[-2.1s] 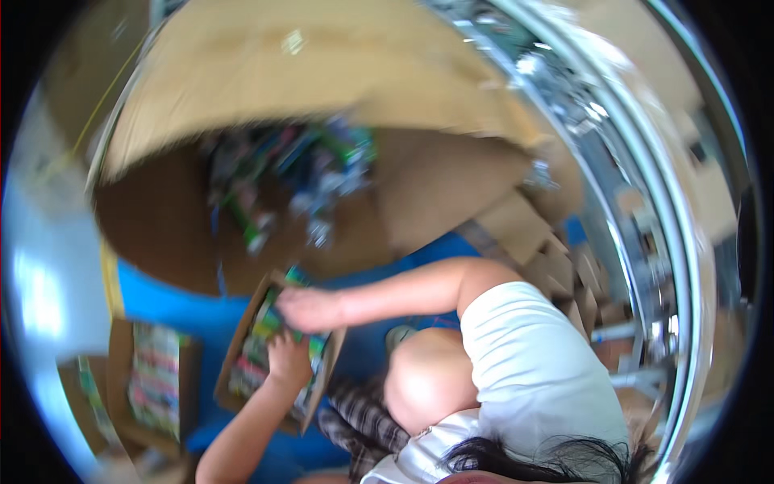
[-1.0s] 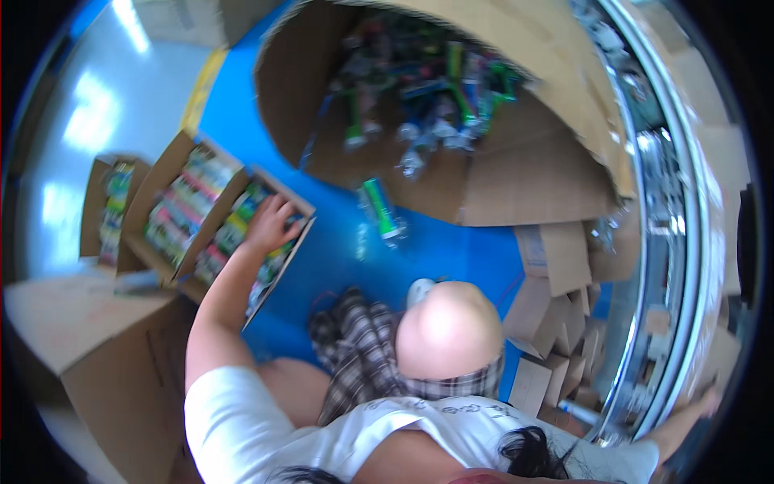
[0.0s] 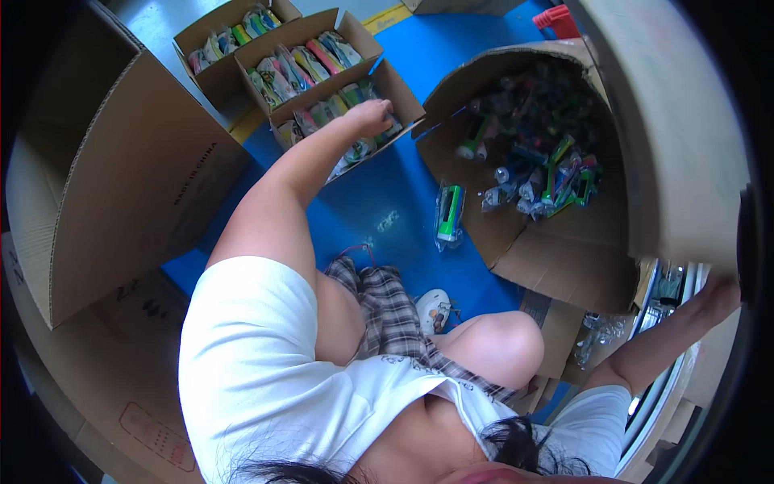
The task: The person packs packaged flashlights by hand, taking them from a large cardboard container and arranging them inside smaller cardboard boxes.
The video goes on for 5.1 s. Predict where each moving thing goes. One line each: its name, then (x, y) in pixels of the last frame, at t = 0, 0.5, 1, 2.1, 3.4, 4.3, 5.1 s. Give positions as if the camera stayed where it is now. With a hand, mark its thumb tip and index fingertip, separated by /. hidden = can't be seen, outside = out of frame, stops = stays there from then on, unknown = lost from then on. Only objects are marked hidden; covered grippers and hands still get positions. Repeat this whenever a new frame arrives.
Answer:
small open cardboard box: (665, 133) (485, 227) (440, 231) stops
green packaged flashlight: (450, 215) (450, 215) (450, 215) (430, 250) (410, 201) (377, 210) (366, 216)
pink packaged flashlight: hidden hidden (526, 191) (526, 191) (487, 206) (404, 219) (378, 223)
left hand: (380, 125)/(378, 116) (374, 115)/(374, 114) (414, 131)/(419, 119) (401, 185)/(419, 154) (405, 224)/(418, 219) (354, 259)/(359, 250) (362, 261)/(366, 255)
right hand: (728, 261)/(728, 231) (567, 221)/(567, 209) (463, 199)/(466, 196) (432, 245)/(415, 247) (488, 206)/(484, 190) (398, 208)/(391, 208) (486, 177)/(485, 166)

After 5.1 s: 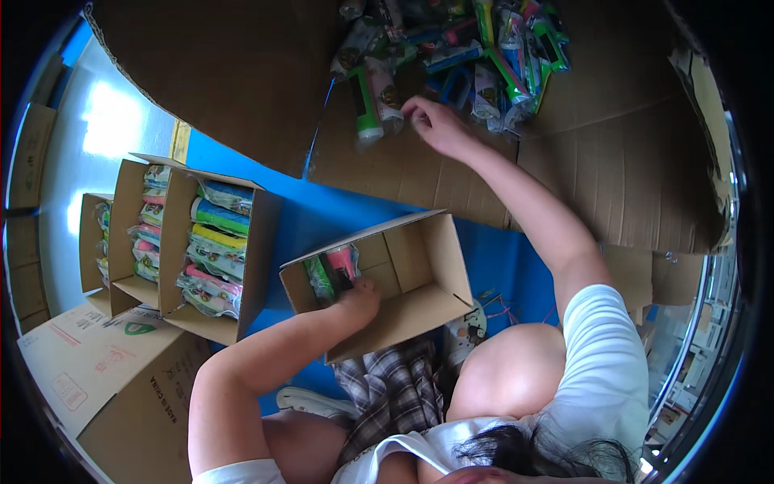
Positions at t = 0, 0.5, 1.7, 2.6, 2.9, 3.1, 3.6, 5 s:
pink packaged flashlight: (345, 266) (338, 257) hidden (336, 282) (341, 280) (347, 277) (343, 272) (334, 272)
blue and green packaged flashlight: (452, 92) (442, 117) (373, 291) (347, 283) (333, 302) (333, 302) (333, 302) (358, 271)
left hand: (360, 309)/(361, 298) (359, 294)/(359, 282) (333, 289)/(333, 273) (324, 320)/(319, 287) (325, 320)/(311, 284) (325, 316)/(318, 287) (329, 317)/(325, 291) (333, 319)/(332, 299)
right hand: (415, 126)/(402, 115) (445, 125)/(433, 108) (384, 281)/(393, 259) (372, 285)/(384, 276) (353, 276)/(355, 264) (343, 272)/(353, 271) (336, 271)/(346, 249) (364, 287)/(374, 277)

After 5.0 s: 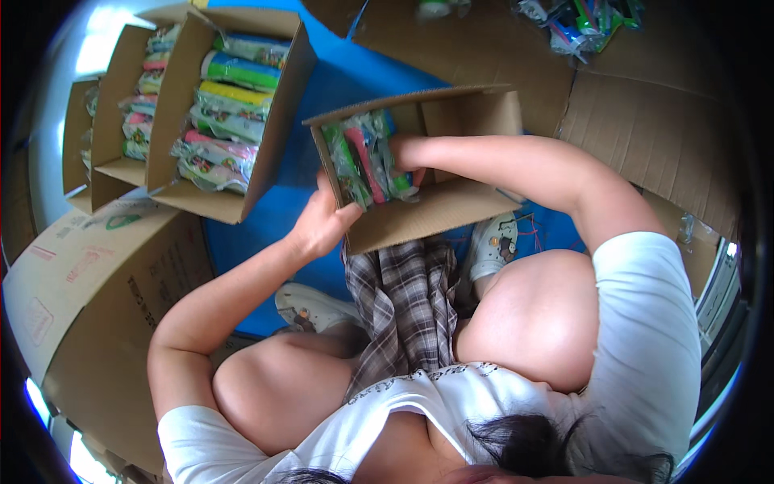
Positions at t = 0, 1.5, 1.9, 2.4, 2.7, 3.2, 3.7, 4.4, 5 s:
blue and green packaged flashlight: (392, 155) (373, 146) stops
pink and green packaged flashlight: (433, 7) (428, 161) (409, 149) (413, 146) (410, 148) (406, 138) (401, 136) (410, 139) (393, 132)
yellow packaged flashlight: hidden outside outside outside outside (489, 157) (445, 161) (443, 147) (436, 135)
left hand: (353, 206)/(353, 184) (374, 216)/(398, 185) (397, 207)/(413, 184) (399, 204)/(428, 183) (401, 202)/(426, 182) (401, 202)/(419, 182) (392, 212)/(426, 182) (395, 208)/(419, 185) (431, 188)/(451, 165)
right hand: (387, 180)/(399, 171) (414, 143)/(425, 154) (399, 142)/(410, 137) outside outside (540, 176)/(509, 165) (428, 153)/(429, 135) (444, 171)/(447, 146) (531, 23)/(520, 4)

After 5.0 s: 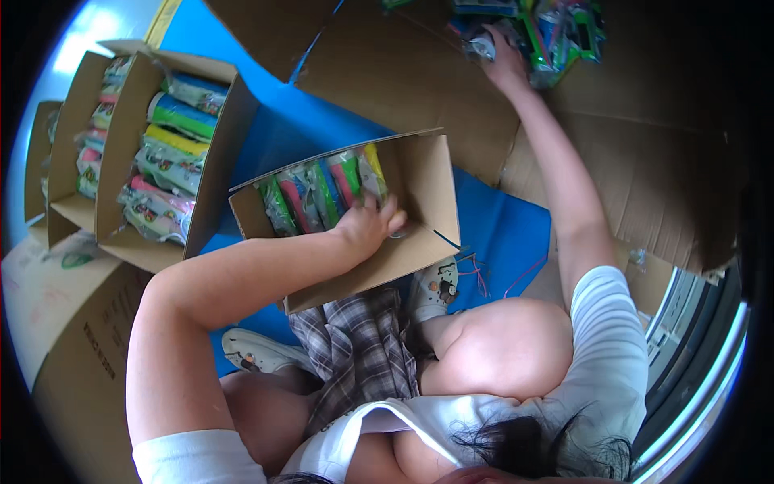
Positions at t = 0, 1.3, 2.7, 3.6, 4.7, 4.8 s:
yellow packaged flashlight: (375, 179) (368, 188) (364, 181) (350, 177) (346, 172) (346, 172)
blue packaged flashlight: (491, 44) (403, 207) (394, 193) (387, 190) (372, 167) (372, 167)
blue and pink packaged flashlight: hidden (489, 57) (489, 57) (489, 57) (358, 261) (324, 250)
left hand: (370, 233)/(390, 208) (349, 243)/(380, 208) (354, 232)/(371, 200) (370, 234)/(379, 199) (244, 151)/(246, 133) (253, 156)/(255, 139)
right hand: (476, 57)/(467, 37) (389, 152)/(371, 142) (390, 205)/(364, 158) (399, 154)/(386, 137) (383, 279)/(359, 258) (319, 258)/(321, 256)

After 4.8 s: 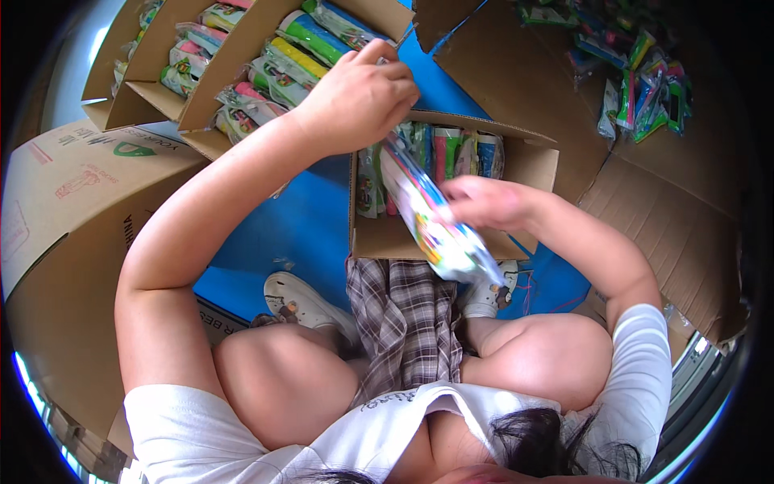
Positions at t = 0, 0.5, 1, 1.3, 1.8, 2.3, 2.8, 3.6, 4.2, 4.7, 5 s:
blue and pink packaged flashlight: (438, 215) (391, 209) (401, 183) (448, 208) (400, 174) (389, 177) (368, 170) (372, 165) (380, 158) (370, 154) (368, 155)
blue and yellow packaged flashlight: (608, 109) (608, 109) (608, 109) (608, 109) (608, 109) (608, 109) (603, 109) (522, 211) (404, 160) stops
left hand: (408, 102)/(412, 88) (412, 101)/(411, 97) (398, 98)/(417, 90) (356, 195)/(356, 149) (371, 223)/(364, 163) (379, 226)/(381, 160) (382, 250)/(372, 234) (375, 239)/(374, 226) (389, 236)/(392, 220) (376, 214)/(379, 185) (380, 215)/(380, 186)
right hand: (438, 221)/(427, 221) (415, 189)/(375, 185) (403, 209)/(406, 186) (437, 222)/(436, 212) (377, 169)/(398, 173) (404, 178)/(395, 174) (581, 126)/(592, 121) (580, 288)/(528, 250) (400, 228)/(412, 214) (610, 82)/(622, 77) (620, 96)/(646, 85)

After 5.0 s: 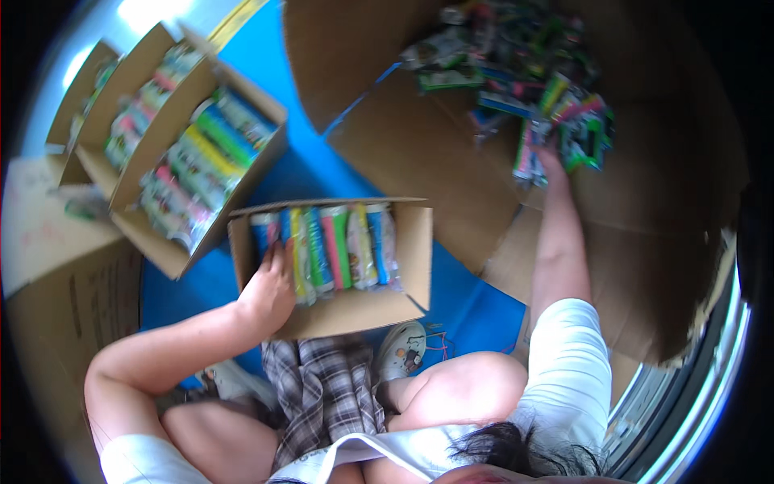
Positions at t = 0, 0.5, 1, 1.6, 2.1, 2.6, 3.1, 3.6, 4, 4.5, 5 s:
blue and pink packaged flashlight: (531, 151) (479, 142) (324, 271) (332, 261) (318, 247) (313, 248) (316, 241) (310, 243) (314, 241) (314, 238) (321, 237)
pink and green packaged flashlight: hidden hidden (511, 151) (511, 151) (511, 151) (506, 146) (521, 149) (330, 261) (341, 265) (346, 251) (353, 244)
left hand: (284, 294)/(283, 266) (283, 296)/(283, 268) (282, 298)/(285, 267) (287, 296)/(291, 267) (302, 320)/(327, 301) (304, 317)/(327, 297) (308, 315)/(326, 299) (311, 318)/(329, 301) (307, 323)/(319, 306) (311, 314)/(329, 292) (314, 313)/(333, 292)
right hand: (527, 142)/(555, 123) (470, 150)/(477, 132) (318, 266)/(322, 259) (317, 240)/(327, 236) (470, 138)/(470, 136) (500, 168)/(521, 160) (560, 192)/(555, 158) (330, 265)/(336, 238) (337, 292)/(342, 255) (332, 239)/(334, 242) (336, 245)/(349, 253)

